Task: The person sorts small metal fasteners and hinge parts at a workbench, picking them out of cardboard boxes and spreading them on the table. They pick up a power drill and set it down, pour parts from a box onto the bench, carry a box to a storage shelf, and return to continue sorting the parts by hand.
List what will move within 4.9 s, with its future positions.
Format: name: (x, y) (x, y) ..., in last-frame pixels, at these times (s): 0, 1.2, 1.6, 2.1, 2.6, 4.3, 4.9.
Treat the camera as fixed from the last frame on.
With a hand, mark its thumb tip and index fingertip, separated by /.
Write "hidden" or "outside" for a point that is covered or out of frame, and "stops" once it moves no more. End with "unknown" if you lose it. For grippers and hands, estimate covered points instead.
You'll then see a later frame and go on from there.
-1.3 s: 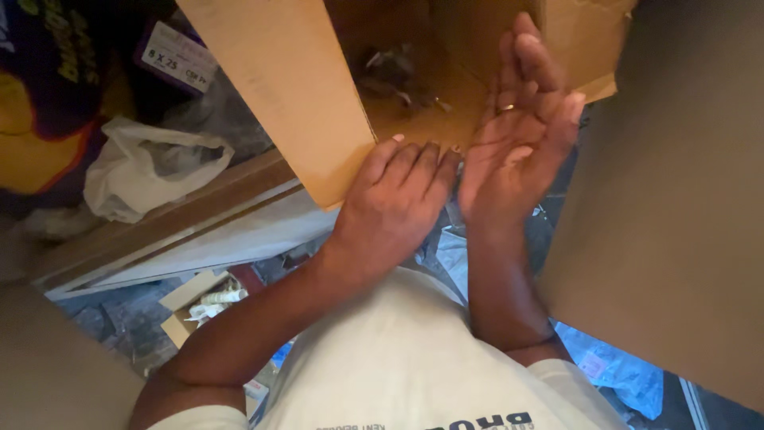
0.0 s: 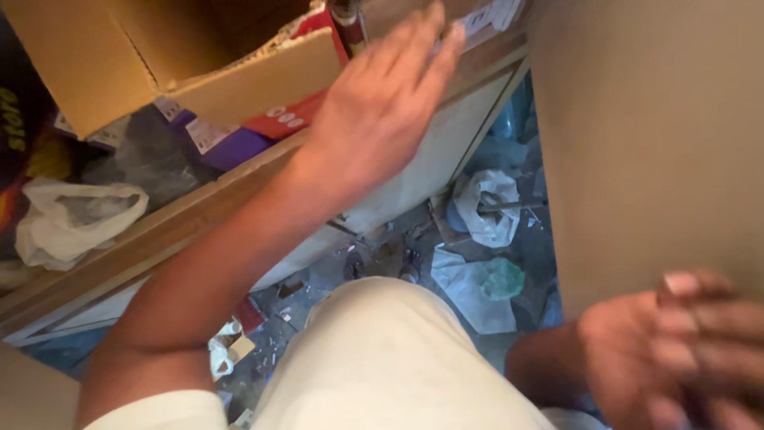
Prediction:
large brown cardboard box: (191, 50) (191, 50) (191, 50) (266, 54) (236, 71) hidden hidden
cardboard box with white flaps: (448, 17) (417, 21) (403, 18) (403, 18) hidden hidden hidden
brown cabinet door: (657, 155) (657, 155) (657, 155) (657, 155) (609, 166) hidden hidden
left hand: (420, 88)/(447, 23) (434, 131)/(420, 65) (294, 117)/(267, 84) (280, 118)/(196, 54) (281, 155)/(199, 110) outside outside
right hand: (675, 400)/(688, 378) (627, 285)/(689, 263) (616, 322)/(719, 329) (473, 306)/(574, 322) (393, 285)/(467, 313) (395, 165)/(373, 149) (394, 345)/(389, 340)

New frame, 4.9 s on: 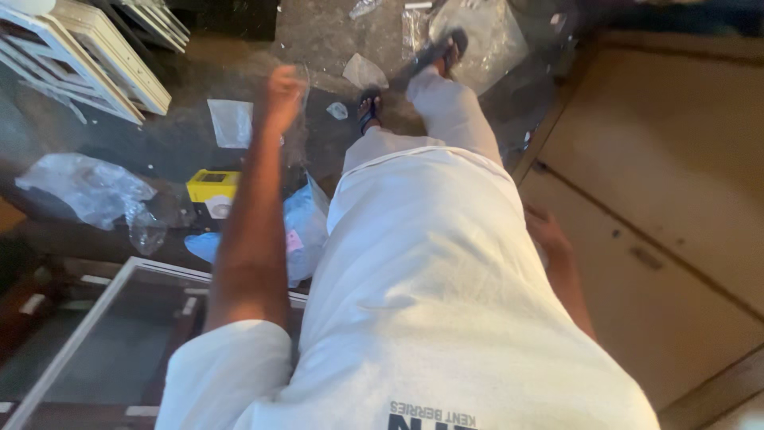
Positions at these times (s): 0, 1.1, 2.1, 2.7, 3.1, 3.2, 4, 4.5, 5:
left hand: (302, 82)/(292, 66) outside outside unknown
right hand: (520, 208)/(517, 198) outside outside unknown

